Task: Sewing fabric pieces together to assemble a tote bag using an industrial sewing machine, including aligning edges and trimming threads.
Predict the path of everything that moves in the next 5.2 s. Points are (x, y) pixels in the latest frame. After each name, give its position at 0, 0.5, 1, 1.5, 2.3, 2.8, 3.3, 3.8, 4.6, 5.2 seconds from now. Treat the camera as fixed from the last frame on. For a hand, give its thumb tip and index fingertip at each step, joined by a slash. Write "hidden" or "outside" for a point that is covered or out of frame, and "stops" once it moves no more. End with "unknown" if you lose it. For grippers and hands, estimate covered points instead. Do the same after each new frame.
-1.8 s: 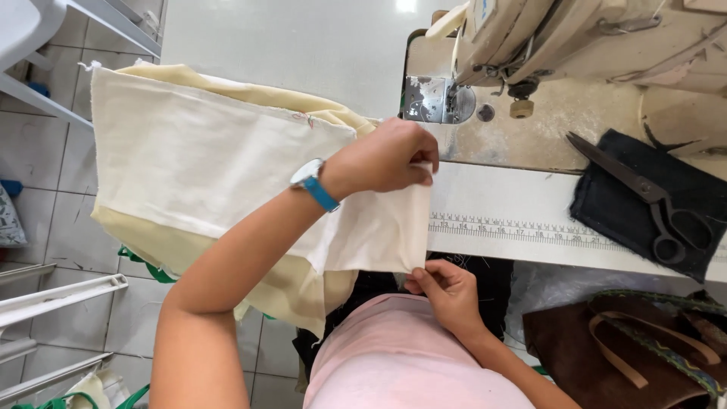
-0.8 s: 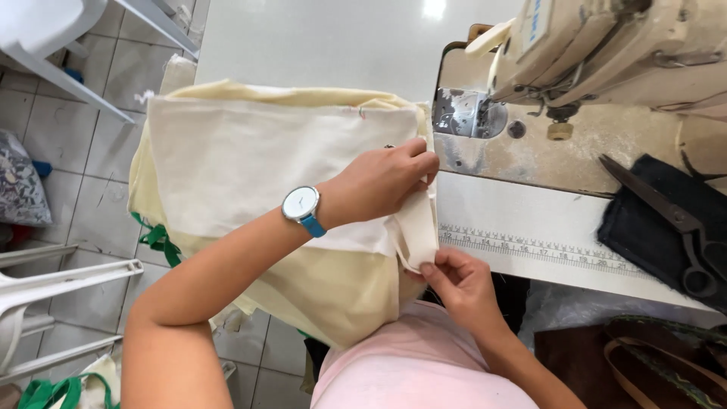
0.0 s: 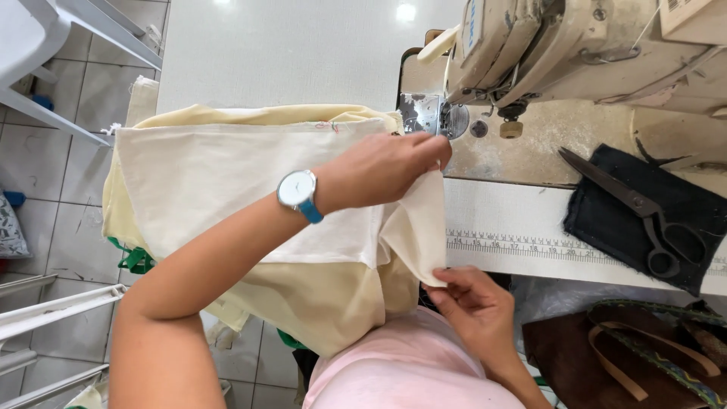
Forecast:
cream and white tote bag with green handles: (270, 225) (273, 216) (276, 218) (280, 212) (255, 222) (253, 230) (255, 225) (257, 227) (258, 230) (255, 219)
left hand: (430, 164)/(437, 164) (331, 165)/(354, 169) (390, 130)/(398, 143) (390, 136)/(392, 132) (374, 159)/(377, 154) (356, 157)/(385, 170) (376, 181)/(381, 172) (383, 178)/(380, 198) (343, 159)/(337, 174) (354, 149)/(348, 166)
right hand: (434, 295)/(437, 274) (402, 268)/(399, 257) (410, 248)/(403, 240) (409, 235)/(403, 228) (413, 252)/(412, 247) (410, 258)/(410, 254) (409, 259)/(411, 253) (411, 261)/(412, 257) (410, 258)/(413, 245) (404, 259)/(397, 248)

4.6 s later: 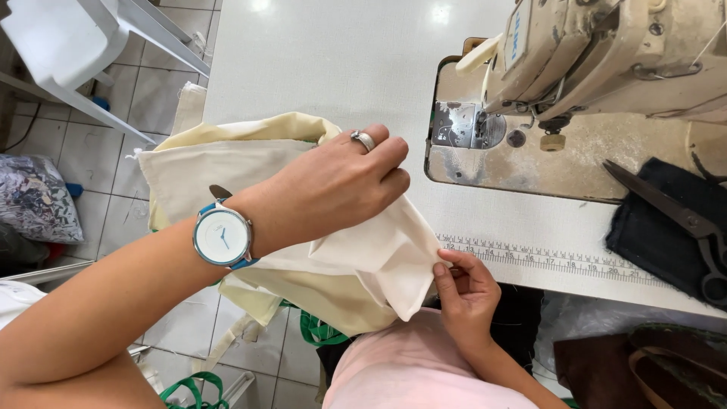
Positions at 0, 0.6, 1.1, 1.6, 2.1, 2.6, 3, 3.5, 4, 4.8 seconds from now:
cream and white tote bag with green handles: (293, 233) (291, 223) (304, 235) (313, 238) (312, 235) (309, 230) (309, 231) (310, 232) (322, 214) (327, 183)
left hand: (378, 168)/(372, 183) (391, 160)/(383, 176) (436, 177)/(432, 181) (464, 183)/(467, 178) (458, 216)/(443, 213) (452, 245)/(443, 194) (451, 246)/(444, 192) (432, 240)/(443, 203) (440, 212)/(450, 186) (453, 164)/(478, 130)
right hand: (439, 267)/(442, 254) (433, 268)/(426, 256) (437, 282)/(434, 278) (437, 304)/(431, 289) (435, 300)/(431, 289) (468, 289)/(462, 278) (467, 216)/(452, 209) (470, 220)/(451, 206) (481, 199)/(461, 182) (499, 172)/(479, 138)

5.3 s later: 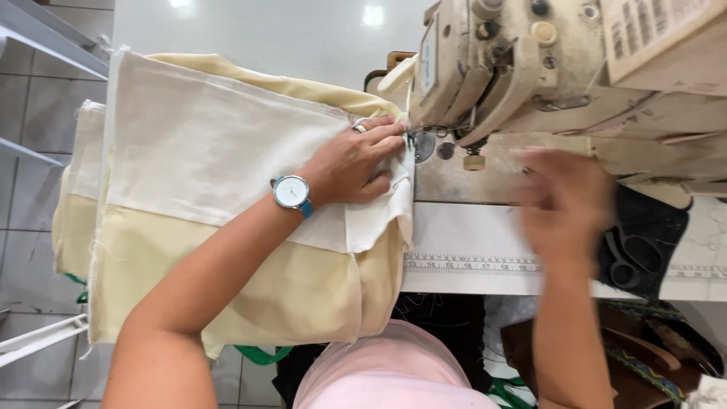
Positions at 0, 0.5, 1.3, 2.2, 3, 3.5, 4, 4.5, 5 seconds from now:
cream and white tote bag with green handles: (252, 202) (255, 207) (251, 217) (251, 215) (253, 212) (265, 223) stops
left hand: (383, 176)/(403, 144) (382, 172)/(399, 142) (385, 175)/(397, 153) (402, 251)/(398, 265) (397, 283)/(390, 278) (395, 279)/(399, 280) (404, 284)/(408, 275) (400, 297)/(412, 264) (411, 309)/(404, 290)
right hand: (539, 180)/(525, 166) (678, 190)/(658, 193) (611, 218)/(613, 203) (423, 244)/(440, 224) (424, 255)/(412, 246) (427, 263)/(413, 251) (429, 275)/(414, 249) (417, 273)/(407, 246) (412, 268)/(399, 251)

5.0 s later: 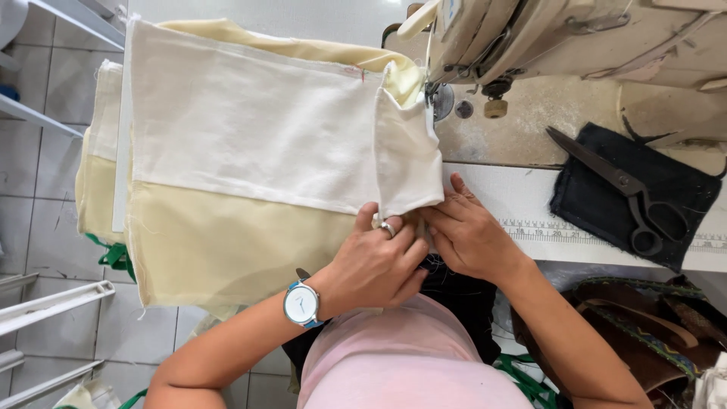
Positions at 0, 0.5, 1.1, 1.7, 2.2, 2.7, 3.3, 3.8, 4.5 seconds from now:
cream and white tote bag with green handles: (278, 173) (277, 173) (274, 170) (272, 165) (271, 150) (276, 125) (278, 121) (275, 117) (276, 103)
left hand: (425, 264)/(418, 245) (439, 231)/(447, 194) (411, 211)/(429, 159) (399, 206)/(423, 160) (397, 181)/(420, 140) (403, 144)/(408, 110) (410, 167)/(421, 137) (410, 176)/(420, 139) (405, 162)/(426, 116)
right hand: (427, 226)/(413, 209) (427, 225)/(416, 210) (430, 226)/(408, 201) (428, 222)/(407, 198) (430, 199)/(407, 174) (434, 163)/(412, 142) (437, 156)/(424, 136) (444, 153)/(431, 138) (442, 145)/(432, 124)

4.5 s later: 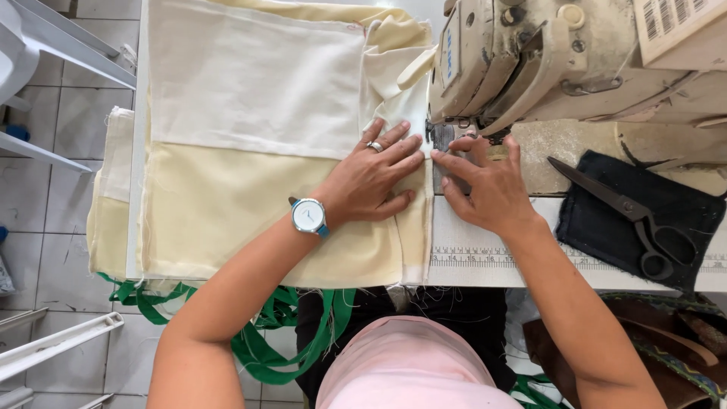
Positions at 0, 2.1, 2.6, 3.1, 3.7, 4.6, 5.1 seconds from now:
cream and white tote bag with green handles: (284, 145) (243, 145) (241, 238) (247, 230) (240, 229) outside (74, 209)
large black scissors: (628, 210) (628, 210) (628, 210) (589, 212) (442, 187) (444, 208) (441, 214)
left hand: (412, 196)/(430, 151) (370, 132)/(364, 100) (350, 185)/(343, 158) (345, 152)/(337, 127) (345, 158)/(329, 128) outside (43, 198)/(76, 183)

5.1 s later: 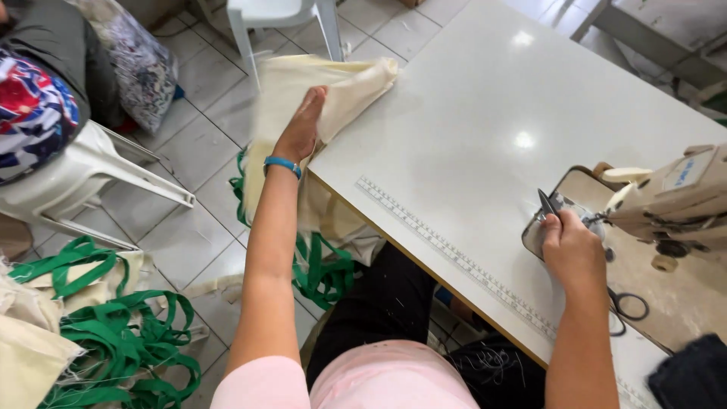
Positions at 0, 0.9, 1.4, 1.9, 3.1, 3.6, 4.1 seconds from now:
cream and white tote bag with green handles: (312, 108) (308, 146) stops
large black scissors: (591, 273) (624, 299) outside outside (723, 371) (723, 371) hidden
cream and white tote bag with green handles: (25, 361) (25, 361) (117, 295) (181, 249) (387, 169) (389, 173) (427, 190)
right hand: (554, 219)/(549, 232) (603, 262)/(595, 261) outside (706, 360)/(714, 343) (479, 212)/(461, 186) (486, 238)/(469, 212) (705, 358)/(714, 344)

